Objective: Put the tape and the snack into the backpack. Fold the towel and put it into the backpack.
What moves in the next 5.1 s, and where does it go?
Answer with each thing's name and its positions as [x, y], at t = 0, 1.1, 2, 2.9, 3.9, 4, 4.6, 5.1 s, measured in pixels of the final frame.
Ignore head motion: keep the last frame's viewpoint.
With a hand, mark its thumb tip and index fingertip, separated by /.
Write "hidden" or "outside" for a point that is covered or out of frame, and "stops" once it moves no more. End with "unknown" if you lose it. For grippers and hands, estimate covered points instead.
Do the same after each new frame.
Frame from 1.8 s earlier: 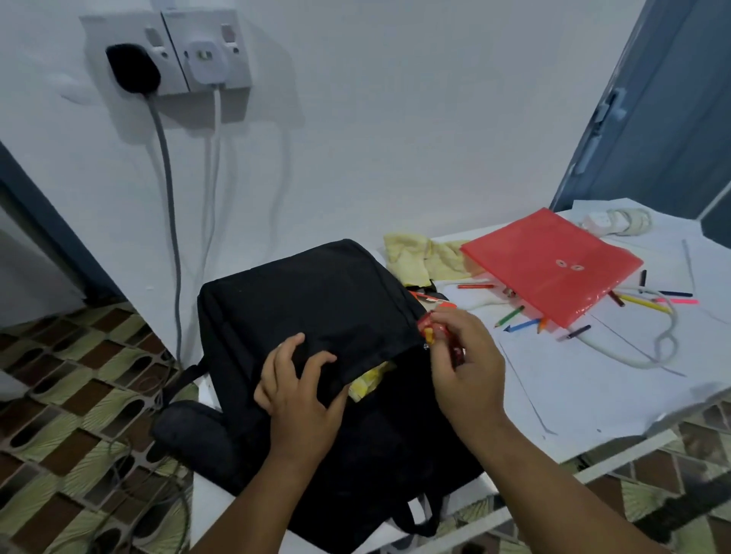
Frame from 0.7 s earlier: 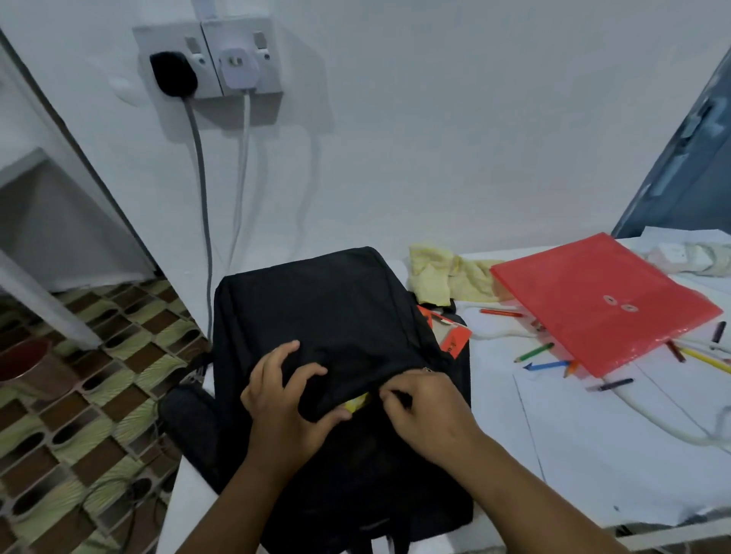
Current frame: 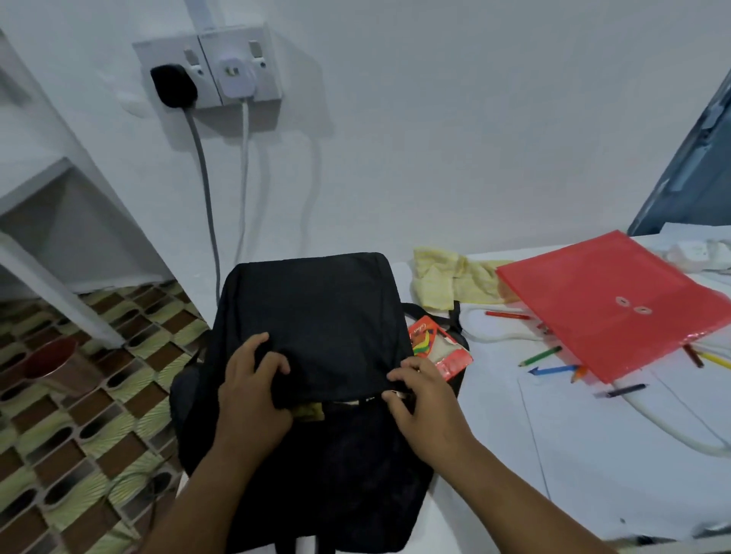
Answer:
black backpack: [320, 394] [299, 372] stops
yellow striped towel: [457, 281] [457, 275] [431, 296] [478, 364] [519, 364] [527, 361] [595, 369] [584, 345]
left hand: [282, 416]/[286, 378] [457, 307]/[455, 285] [444, 283]/[462, 282] [524, 351]/[503, 351] [458, 333]/[449, 298] [464, 331]/[457, 305] [572, 374]/[563, 333] [525, 318]/[545, 316]
right hand: [385, 395]/[386, 377] [505, 327]/[497, 317] [472, 320]/[470, 288] [515, 395]/[500, 380] [685, 312]/[672, 310] [699, 312]/[689, 307] outside outside

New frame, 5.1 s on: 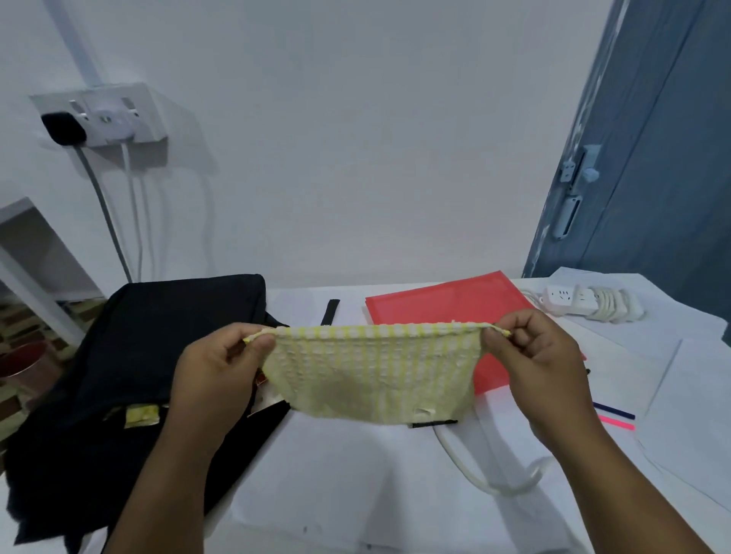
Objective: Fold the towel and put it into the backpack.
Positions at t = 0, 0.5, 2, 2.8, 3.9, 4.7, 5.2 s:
black backpack: [143, 394] [143, 394] [143, 394] [143, 394] [143, 394] [163, 404] [148, 399]
yellow striped towel: [371, 371] [373, 359] [281, 359] [303, 346] [356, 374] [255, 434] [171, 480]
left hand: [269, 338]/[278, 337] [296, 310]/[292, 336] [272, 336]/[276, 307] [286, 344]/[277, 333] [339, 380]/[339, 369] [133, 465]/[137, 468] [46, 398]/[57, 404]
right hand: [485, 334]/[491, 333] [451, 307]/[451, 315] [302, 351]/[311, 319] [340, 346]/[330, 335] [362, 359]/[349, 356] [270, 412]/[267, 397] [190, 457]/[200, 436]

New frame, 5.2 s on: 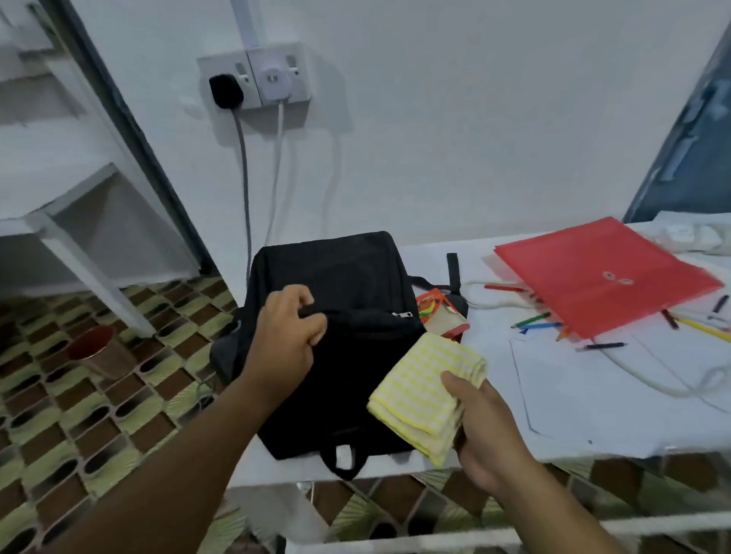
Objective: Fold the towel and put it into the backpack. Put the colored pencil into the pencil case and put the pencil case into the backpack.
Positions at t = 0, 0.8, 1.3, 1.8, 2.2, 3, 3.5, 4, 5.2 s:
black backpack: [331, 343] [332, 343] [330, 318] [335, 323] [338, 336] [328, 338] stops
yellow striped towel: [425, 394] [351, 368] [341, 283] [331, 284] hidden hidden hidden hidden hidden
orange cardboard pencil case: [440, 315] [440, 315] [440, 315] [440, 315] [440, 315] [446, 308] [448, 322] [502, 360] [535, 386]
black colored pencil: [602, 346] [602, 346] [602, 346] [602, 346] [602, 346] [602, 346] [602, 346] [602, 346] [583, 369]
left hand: [294, 333]/[309, 336] [304, 267]/[313, 242] [306, 210]/[315, 190] [310, 221]/[319, 202] [317, 286]/[320, 248] [474, 324]/[474, 316] [501, 318]/[502, 319] [527, 354]/[546, 329] [556, 401]/[530, 362]
right hand: [442, 373]/[437, 358] [364, 348]/[364, 333] [349, 277]/[346, 267] [353, 288]/[346, 273] [362, 309]/[358, 299] [510, 326]/[510, 315] [552, 307]/[540, 316] [558, 335]/[545, 326] [612, 365]/[600, 357]

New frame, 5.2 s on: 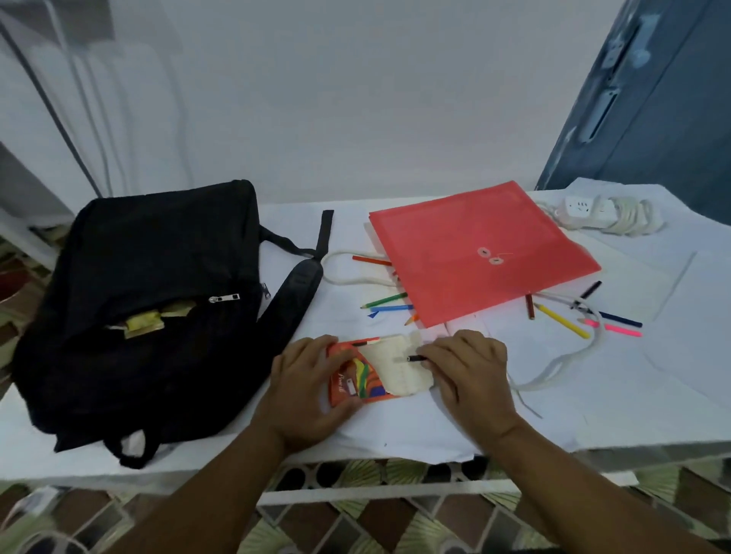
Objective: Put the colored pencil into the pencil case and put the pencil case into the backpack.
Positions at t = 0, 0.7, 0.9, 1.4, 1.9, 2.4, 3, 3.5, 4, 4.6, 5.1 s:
red plastic folder: [477, 251] [477, 251] [477, 251] [477, 251] [477, 251] [477, 248] [466, 206] [459, 220] stops
black colored pencil: [416, 358] [406, 381] [403, 383] stops
orange colored pencil: [411, 320] [411, 320] [411, 320] [411, 320] [411, 320] [411, 320] [411, 320] [411, 320] [438, 294] [391, 377] [392, 387]
left hand: [360, 397]/[354, 350] [362, 389]/[338, 336] stops
right hand: [434, 358]/[423, 348] [427, 376]/[404, 362] [423, 382]/[404, 380] [419, 388]/[396, 385] [426, 376]/[408, 370] [471, 310]/[476, 309] [444, 228]/[436, 228] [443, 270]/[435, 275] [447, 299]/[442, 299] [406, 369]/[398, 368] [411, 381]/[387, 381]

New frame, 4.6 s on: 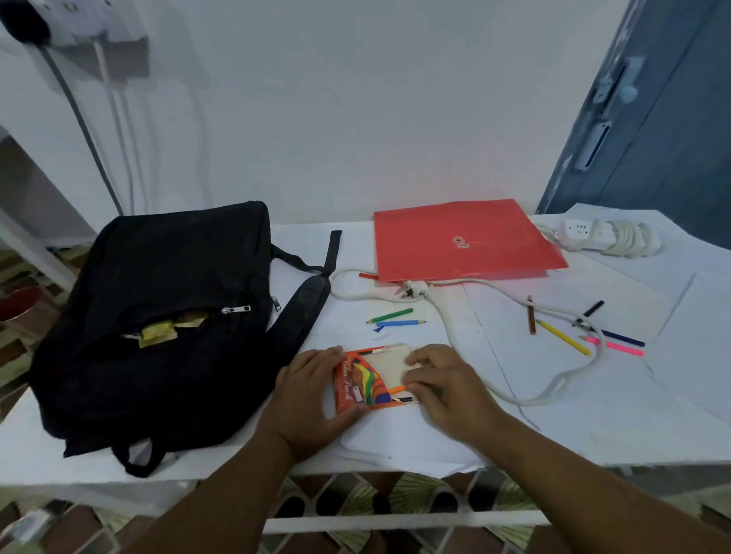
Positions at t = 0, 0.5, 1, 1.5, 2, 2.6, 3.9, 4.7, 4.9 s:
light blue colored pencil: [400, 323] [400, 323] [400, 323] [395, 327] [402, 368] [393, 380] [408, 386] stops
green colored pencil: [391, 315] [391, 315] [391, 315] [391, 315] [391, 315] [391, 315] [430, 319] [397, 378] [401, 382]
right hand: [412, 383]/[403, 382] [416, 396]/[393, 395] [425, 372]/[406, 358] [424, 326]/[416, 326] [438, 365]/[419, 353] [424, 376]/[399, 375] [426, 329]/[432, 321] [427, 385]/[403, 364] [425, 381]/[406, 356]

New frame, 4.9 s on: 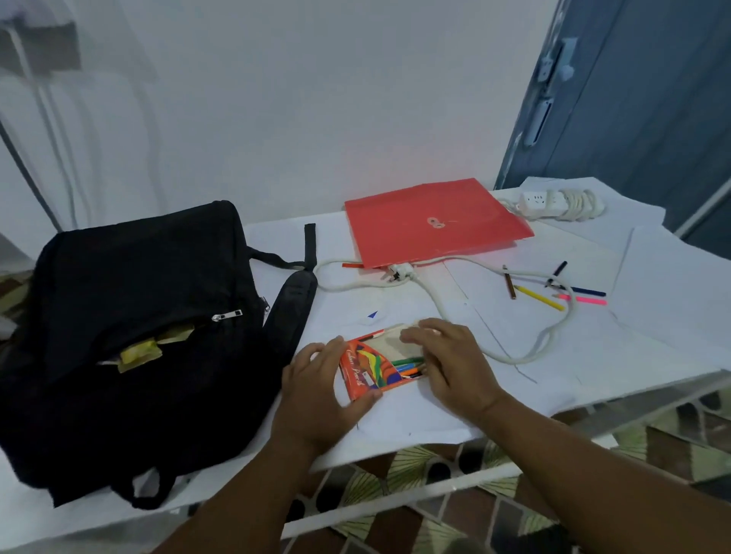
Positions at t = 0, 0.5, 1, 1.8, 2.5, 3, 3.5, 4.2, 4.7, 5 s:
orange cardboard pencil case: [384, 362] [384, 363] [388, 364] [426, 339] [486, 317] [488, 319] [486, 319] stops
green colored pencil: [407, 361] [405, 365] [485, 328] stops
yellow colored pencil: [538, 297] [538, 297] [538, 297] [538, 297] [533, 293] [515, 307] [510, 314] stops
brown colored pencil: [509, 283] [509, 283] [509, 283] [509, 283] [509, 283] [509, 283] [509, 283] [510, 282] [507, 291] [521, 299]
left hand: [378, 392]/[345, 340] [378, 391]/[345, 343] [379, 396]/[348, 350] [413, 371]/[400, 310] [483, 342]/[454, 306] [487, 340]/[454, 303] [481, 342]/[453, 304] [468, 348]/[446, 314] [470, 344]/[448, 313] [481, 345]/[457, 309]
right hand: [430, 356]/[406, 336] [424, 359]/[409, 357] [430, 346]/[425, 332] [466, 332]/[459, 312] [538, 300]/[523, 294] [516, 312]/[507, 304] [520, 315]/[495, 317] [514, 292]/[508, 303] [534, 291]/[518, 279] [525, 300]/[515, 291]

